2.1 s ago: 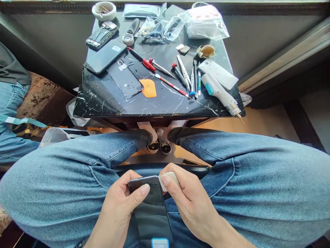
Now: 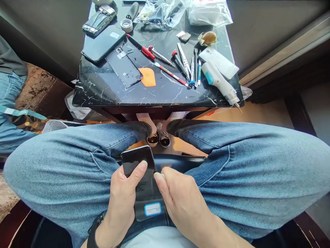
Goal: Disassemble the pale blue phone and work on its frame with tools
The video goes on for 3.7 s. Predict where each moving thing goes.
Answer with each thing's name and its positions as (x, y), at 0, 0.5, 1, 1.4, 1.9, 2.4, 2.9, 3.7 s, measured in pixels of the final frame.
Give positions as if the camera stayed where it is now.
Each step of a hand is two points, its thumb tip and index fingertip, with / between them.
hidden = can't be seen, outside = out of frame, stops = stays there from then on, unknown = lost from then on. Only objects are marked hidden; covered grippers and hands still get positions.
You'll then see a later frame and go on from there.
pale blue phone with black screen: (144, 183) (140, 169) (137, 162) (133, 157) (128, 151) (126, 147) (127, 145) (137, 152)
small flat white pry tool: (162, 176) (163, 182) (168, 178) (167, 168) (165, 161) (162, 159) (159, 164) (172, 163)
left hand: (148, 162)/(145, 169) (140, 146)/(138, 150) (135, 138)/(136, 141) (128, 138)/(127, 142) (120, 134)/(118, 133) (119, 134)/(120, 139) (121, 133)/(120, 132) (129, 141)/(129, 138)
right hand: (159, 174)/(165, 193) (161, 177)/(164, 196) (162, 169)/(165, 192) (164, 155)/(162, 176) (166, 152)/(159, 168) (163, 151)/(159, 166) (159, 155)/(156, 170) (168, 153)/(163, 168)

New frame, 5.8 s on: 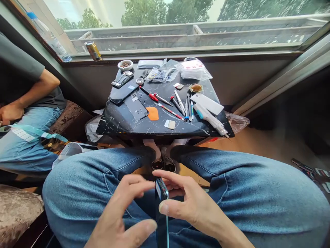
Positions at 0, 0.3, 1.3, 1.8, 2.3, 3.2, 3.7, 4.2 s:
pale blue phone with black screen: (162, 212) (159, 231) (155, 234) (155, 234) (156, 223) (152, 223) (158, 225) (159, 225)
right hand: (156, 205)/(151, 173) (151, 209)/(148, 190) (155, 194)/(155, 192) (155, 192)/(156, 194) (156, 204)/(156, 187) outside outside outside

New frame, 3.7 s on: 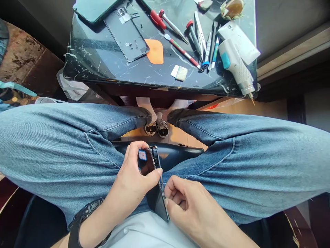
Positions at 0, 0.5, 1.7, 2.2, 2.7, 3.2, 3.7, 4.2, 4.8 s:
pale blue phone with black screen: (155, 182) (156, 180) (151, 178) (142, 186) (145, 188) (146, 186) (148, 181) (149, 163) (147, 164)
left hand: (157, 168)/(148, 149) (157, 169)/(154, 153) (152, 172)/(147, 155) (134, 156)/(141, 143) (135, 156)/(144, 145) (139, 152)/(155, 154) (139, 151)/(154, 151) (147, 149)/(158, 151) (147, 153)/(156, 153)
right hand: (173, 202)/(172, 204) (177, 208)/(172, 208) (174, 211)/(166, 214) (153, 192)/(153, 188) (156, 193)/(159, 191) (157, 199)/(165, 203) (162, 188)/(167, 200) (163, 162)/(167, 175) (160, 161)/(166, 176)

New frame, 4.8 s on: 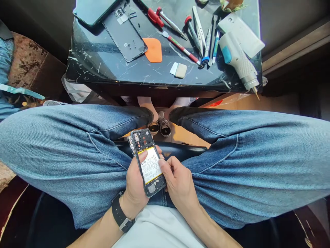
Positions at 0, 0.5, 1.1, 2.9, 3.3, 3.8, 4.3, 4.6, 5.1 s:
pale blue phone with black screen: (148, 163) (147, 143) (128, 118) (53, 25) (69, 34) (70, 37) (69, 36) (66, 34) (67, 32)
left hand: (148, 151)/(157, 151) (142, 128)/(159, 127) (125, 98)/(136, 86) (35, 4)/outside (56, 19)/(61, 7) (58, 25)/(62, 11) (57, 22)/(62, 12) (55, 19)/(61, 9) (55, 16)/(63, 9)
right hand: (161, 159)/(167, 174) (163, 146)/(167, 158) (194, 122)/(184, 138) unknown

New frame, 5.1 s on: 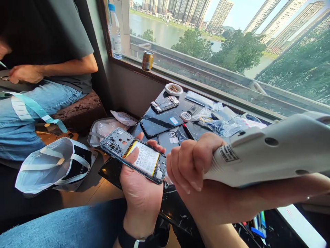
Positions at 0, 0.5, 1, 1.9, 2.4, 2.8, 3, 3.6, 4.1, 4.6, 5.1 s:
pale blue phone with black screen: (135, 155) (135, 155) (153, 167) (160, 169) (153, 167) (149, 161) (150, 161) (148, 157) (146, 158) (141, 161) (161, 172)
white and blue electric screwdriver: hidden (244, 145) (259, 141) (271, 143) (259, 143) (246, 148) (246, 149) (248, 154) (248, 148) (282, 142) hidden
left hand: (135, 146)/(142, 136) (136, 145)/(144, 136) (156, 152)/(166, 147) (163, 152)/(173, 151) (155, 151)/(163, 148) (149, 146)/(158, 143) (149, 147)/(158, 143) (149, 144)/(155, 140) (147, 146)/(154, 142) (144, 147)/(153, 142) (165, 152)/(174, 151)

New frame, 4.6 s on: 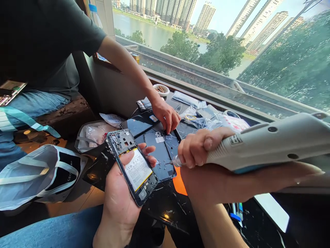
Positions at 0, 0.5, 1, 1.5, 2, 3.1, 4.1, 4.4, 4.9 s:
pale blue phone with black screen: (133, 167) (154, 176) (139, 169) (140, 164) (140, 163) (157, 172) (147, 162) (146, 161) (144, 159)
white and blue electric screwdriver: (255, 145) (261, 148) (233, 149) (243, 151) (243, 154) (249, 148) (246, 159) (245, 161) (249, 155)
left hand: (136, 152)/(144, 146) (157, 156)/(165, 154) (140, 151)/(152, 147) (140, 147)/(151, 144) (140, 148)/(150, 143) (159, 155)/(170, 153) (149, 147)/(158, 145) (148, 147)/(156, 144) (147, 145)/(155, 141)
right hand: outside/(213, 151) (306, 165)/(210, 150) (293, 144)/(208, 165) unknown

